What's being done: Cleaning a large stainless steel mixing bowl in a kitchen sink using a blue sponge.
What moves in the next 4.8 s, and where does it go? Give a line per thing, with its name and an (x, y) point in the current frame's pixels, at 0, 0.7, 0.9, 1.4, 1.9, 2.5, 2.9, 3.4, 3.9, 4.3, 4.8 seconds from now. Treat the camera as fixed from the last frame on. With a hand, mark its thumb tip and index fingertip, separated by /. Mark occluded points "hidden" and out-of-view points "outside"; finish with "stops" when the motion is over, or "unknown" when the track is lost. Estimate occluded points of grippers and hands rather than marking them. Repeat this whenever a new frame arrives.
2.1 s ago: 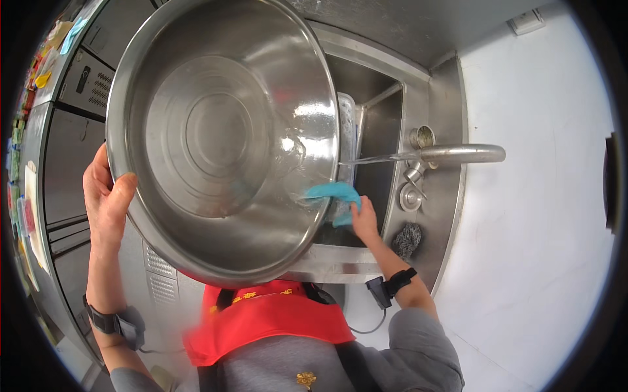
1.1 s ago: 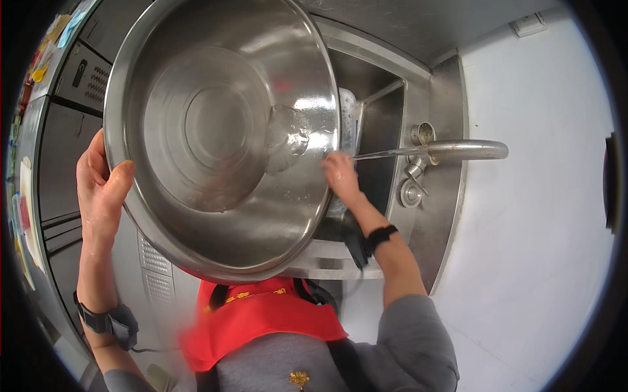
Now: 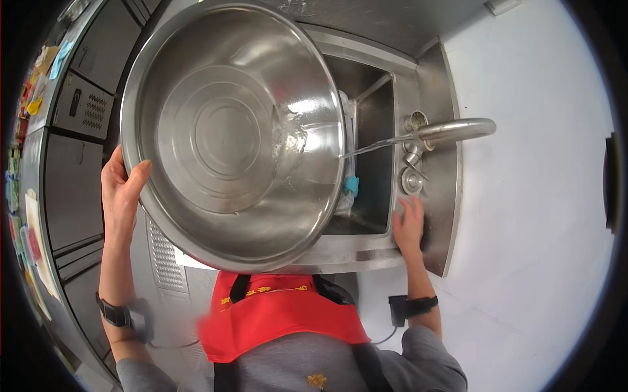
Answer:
large stainless steel bowl: (231, 137) (271, 136) (271, 136) (271, 136) (263, 138) (267, 142) (292, 172) (266, 119) (195, 131) (196, 103) (167, 105)
steel wool scrubber: (400, 212) (410, 228) (413, 234) stops
left hand: (147, 161)/(148, 147) (208, 140)/(189, 112) (331, 127)/(327, 127) (368, 130)/(365, 137) (299, 125)/(297, 108) (161, 83)/(158, 74) (157, 128)/(160, 120) (122, 91)/(127, 74) (85, 37)/(90, 16) unknown
right hand: (394, 212)/(399, 199) (361, 133)/(361, 136) (360, 125)/(355, 125) (377, 184)/(373, 177) (359, 186)/(372, 176) (368, 204)/(375, 198) (411, 235)/(422, 220) (376, 211)/(387, 203) (314, 205)/(318, 197) (294, 210)/(289, 201) (271, 219)/(264, 212)

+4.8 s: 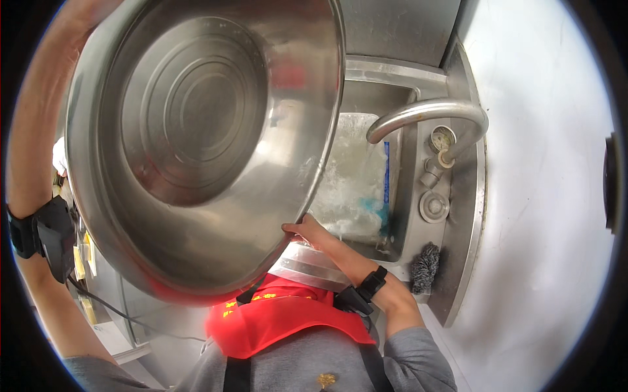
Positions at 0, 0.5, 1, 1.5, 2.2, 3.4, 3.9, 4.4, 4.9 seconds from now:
large stainless steel bowl: (204, 129) (198, 142) (244, 137) (249, 118) (236, 125) (233, 127) (223, 127) (217, 124) (216, 128)
blue sponge cloth: (375, 209) (375, 209) (375, 209) (375, 209) (375, 209) hidden (354, 188) (332, 189) (347, 209)
left hand: outside (89, 83)/(97, 67) (150, 158)/(155, 157) (159, 135)/(163, 136) (192, 216)/(190, 192) (191, 230)/(183, 207) (196, 218)/(195, 210) (199, 215)/(199, 202) (206, 210)/(205, 194)
right hand: (283, 226)/(283, 221) (303, 209)/(308, 202) (314, 136)/(328, 122) (321, 95)/(342, 85) (315, 138)/(333, 113) (369, 215)/(370, 205) (315, 174)/(314, 165) (340, 197)/(345, 182) (352, 202)/(355, 197)

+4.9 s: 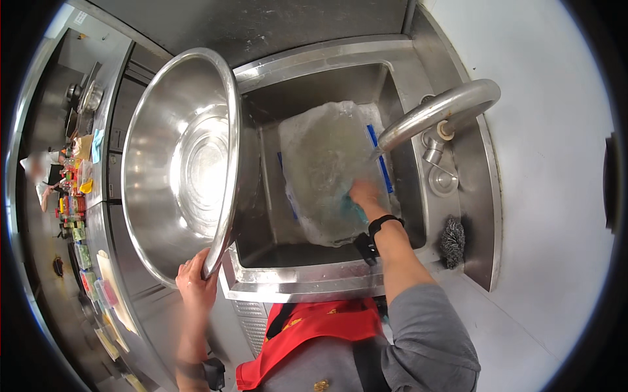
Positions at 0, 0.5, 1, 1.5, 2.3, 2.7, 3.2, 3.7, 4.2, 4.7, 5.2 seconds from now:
large stainless steel bowl: (188, 169) (178, 174) (179, 181) (183, 180) (180, 177) (183, 177) (186, 173) (187, 169) (189, 172) (187, 164) (197, 172)
blue sponge cloth: (350, 203) (233, 174) (258, 134) (355, 183) (228, 156) (259, 144) (349, 177) (249, 148) (268, 162) (285, 175) (275, 97)
left hand: (215, 267)/(207, 251) (187, 232)/(182, 229) (192, 255)/(189, 247) (204, 266)/(201, 250) (205, 256)/(202, 239) (203, 259)/(200, 246) (219, 260)/(216, 240) (220, 226)/(217, 204) (213, 234)/(210, 201) (230, 232)/(229, 185) (259, 257)/(241, 215)
right hand: (353, 195)/(353, 188) (239, 186)/(231, 170) (252, 141)/(250, 143) (355, 193)/(357, 180) (222, 171)/(225, 150) (256, 148)/(257, 146) (348, 185)/(359, 173) (238, 165)/(243, 153) (322, 185)/(325, 172) (286, 178)/(286, 168) (265, 109)/(263, 102)

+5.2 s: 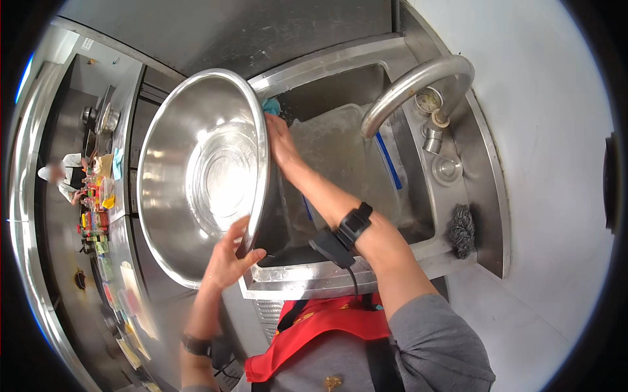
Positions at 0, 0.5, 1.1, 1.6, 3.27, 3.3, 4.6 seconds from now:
large stainless steel bowl: (208, 178) (204, 187) (209, 185) (200, 182) (212, 193) stops
blue sponge cloth: (272, 108) (250, 132) (360, 181) (245, 174) (297, 180) (291, 180) (285, 169)
left hand: (266, 252)/(249, 215) (237, 256)/(236, 219) (246, 258)/(241, 213) (235, 217)/(230, 175) (250, 232)/(244, 179) (246, 226)/(238, 174) (257, 177)/(233, 150)
right hand: (265, 119)/(264, 114) (240, 156)/(243, 135) (352, 189)/(363, 177) (246, 181)/(249, 168) (305, 188)/(303, 179) (296, 191)/(293, 180) (284, 190)/(281, 174)

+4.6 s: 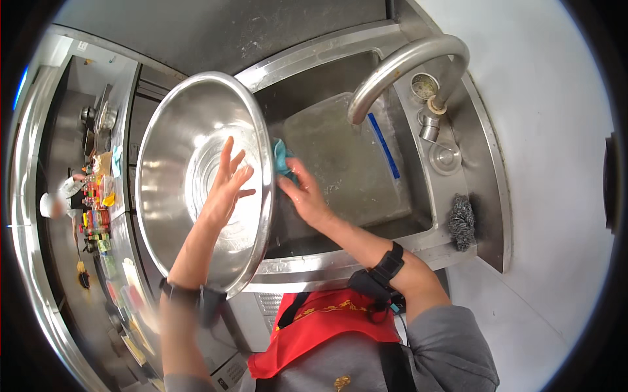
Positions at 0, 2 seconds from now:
blue sponge cloth: (281, 159) (347, 180)
left hand: (250, 167)/(229, 140) (235, 216)/(230, 164)
right hand: (280, 179)/(277, 164) (352, 174)/(360, 164)

